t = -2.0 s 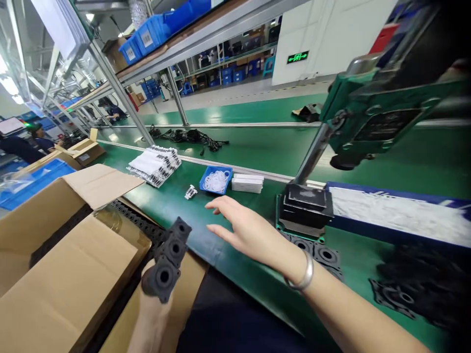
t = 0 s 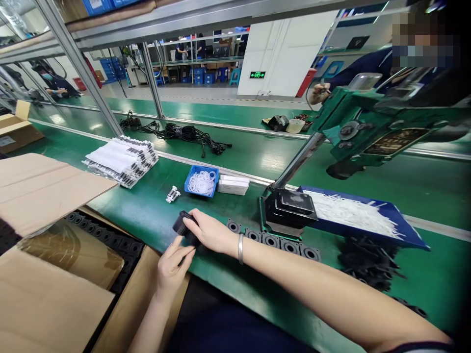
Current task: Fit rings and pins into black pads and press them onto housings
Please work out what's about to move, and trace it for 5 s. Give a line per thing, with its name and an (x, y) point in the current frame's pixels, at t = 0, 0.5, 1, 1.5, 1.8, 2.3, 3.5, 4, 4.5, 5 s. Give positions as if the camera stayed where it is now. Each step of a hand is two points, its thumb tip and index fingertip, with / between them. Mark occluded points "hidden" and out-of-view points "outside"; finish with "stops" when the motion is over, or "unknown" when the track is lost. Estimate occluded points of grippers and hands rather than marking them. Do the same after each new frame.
bunch of black square housings: (187, 228) (189, 238) (199, 237) (202, 244) (206, 236) (226, 235) (240, 242) (238, 238) (233, 238) (233, 238)
row of black square housings: (272, 241) (272, 241) (272, 241) (283, 258) (284, 258) (277, 258) (275, 261) (276, 261) (269, 258) (269, 258)
left hand: (188, 253)/(192, 249) (181, 252)/(177, 229) (191, 245)/(189, 227) (203, 261)/(200, 231) (205, 247)/(205, 219) (226, 256)/(226, 215) (249, 276)/(248, 220) (241, 267)/(245, 218) (225, 220)/(220, 197) (207, 192)/(202, 187)
right hand: (183, 221)/(188, 223) (192, 255)/(190, 223) (221, 256)/(216, 245) (230, 253)/(225, 245) (240, 252)/(236, 239) (307, 259)/(307, 234) (277, 273)/(272, 236) (276, 272)/(272, 236) (293, 264)/(291, 229) (327, 257)/(321, 233)

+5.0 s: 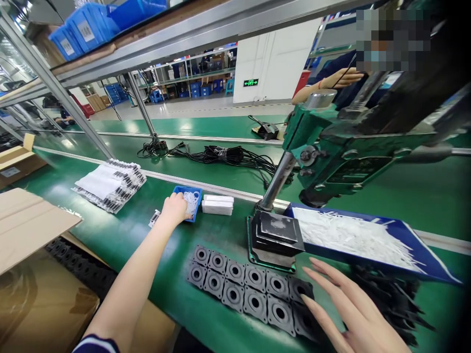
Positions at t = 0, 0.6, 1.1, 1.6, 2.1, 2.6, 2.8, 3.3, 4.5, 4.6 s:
bunch of white rings: (187, 204) (184, 203) (185, 202) (178, 195) (202, 239) (196, 250) (197, 252) (194, 259) (191, 279) (195, 281)
left hand: (190, 215)/(186, 210) (186, 208)/(183, 204) (190, 203)/(187, 200) (178, 190)/(178, 194) (204, 237)/(203, 235) (203, 252)/(204, 241) (201, 254)/(203, 242) (200, 256)/(204, 248) (186, 276)/(199, 277) (188, 276)/(201, 277)
right hand: (309, 304)/(303, 271) (305, 307)/(296, 279) (300, 305)/(288, 279) (285, 293)/(273, 276) (208, 236)/(203, 229) (203, 249)/(191, 240) (204, 248)/(197, 242) (202, 251)/(196, 251) (206, 254)/(203, 246) (209, 256)/(201, 242)

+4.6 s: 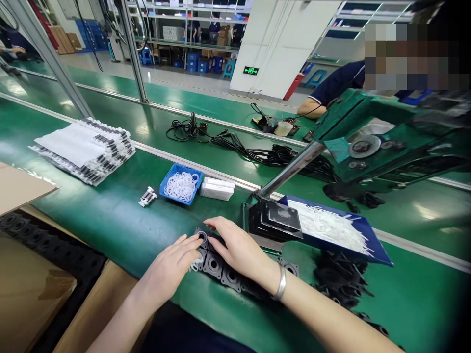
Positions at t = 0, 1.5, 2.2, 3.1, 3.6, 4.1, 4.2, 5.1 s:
bunch of white rings: (195, 263) (211, 264) (195, 257) (214, 264) (215, 263) (237, 284) (237, 285) (238, 278)
white ring: hidden (217, 258) (220, 245) stops
left hand: (188, 258)/(202, 259) (220, 260)/(218, 250) (198, 254)/(203, 249) (211, 260)/(222, 258) (215, 260)/(220, 256) (232, 276)/(240, 279) (231, 276)/(239, 279) (233, 274)/(246, 269)
right hand: (211, 238)/(204, 225) (223, 262)/(222, 266) (225, 238)/(228, 246) (245, 252)/(234, 240) (247, 251)/(249, 260) (248, 250)/(241, 242) (252, 252)/(241, 241) (263, 280)/(265, 280)

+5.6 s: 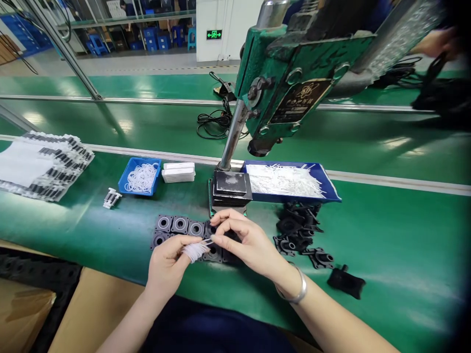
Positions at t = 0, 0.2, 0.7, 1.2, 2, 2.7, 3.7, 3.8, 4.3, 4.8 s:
bunch of white rings: (194, 251) (189, 248) (213, 259) (204, 249) (209, 248) (233, 259) (235, 249) (244, 255) (225, 257) (206, 259)
white ring: (208, 240) (213, 231) stops
left hand: (190, 249)/(200, 241) (187, 244)/(198, 239) (207, 252)/(215, 253) (201, 244)/(213, 242) (209, 243)/(219, 242) (229, 255)/(233, 254) (233, 244)/(242, 242) (241, 248)/(250, 247) (245, 252)/(253, 254) (202, 252)/(214, 249)
right hand: (213, 235)/(217, 239) (219, 226)/(221, 231) (229, 229)/(214, 223) (236, 234)/(226, 227) (239, 228)/(240, 234) (246, 228)/(233, 225) (257, 227)/(259, 234) (256, 226)/(259, 234) (256, 218)/(254, 219) (219, 258)/(220, 260)

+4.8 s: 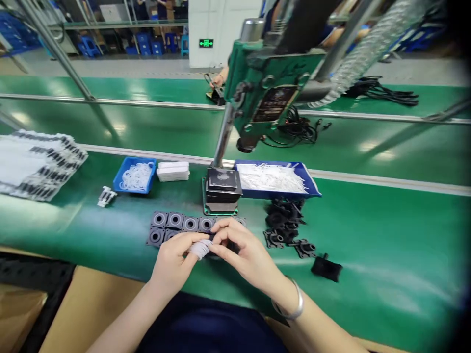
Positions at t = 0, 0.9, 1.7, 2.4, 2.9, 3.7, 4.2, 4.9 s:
bunch of white rings: (200, 249) hidden (148, 264) (155, 264) (160, 265) (176, 276) (179, 273) (183, 268)
white ring: (208, 244) (156, 237) stops
white ring: hidden hidden (161, 253) (172, 239) stops
left hand: (197, 243)/(208, 239) (149, 263)/(157, 258) (147, 259)/(154, 252) (166, 265)/(174, 259) (159, 258)/(168, 252) (175, 269)/(184, 263) (183, 270)/(192, 265) (185, 261)/(192, 257)
right hand: (212, 246)/(214, 249) (161, 234)/(152, 231) (162, 248)/(165, 252) (179, 234)/(173, 232) (179, 249)/(175, 245) (194, 237)/(196, 241) (203, 237)/(191, 237) (199, 260)/(197, 253)

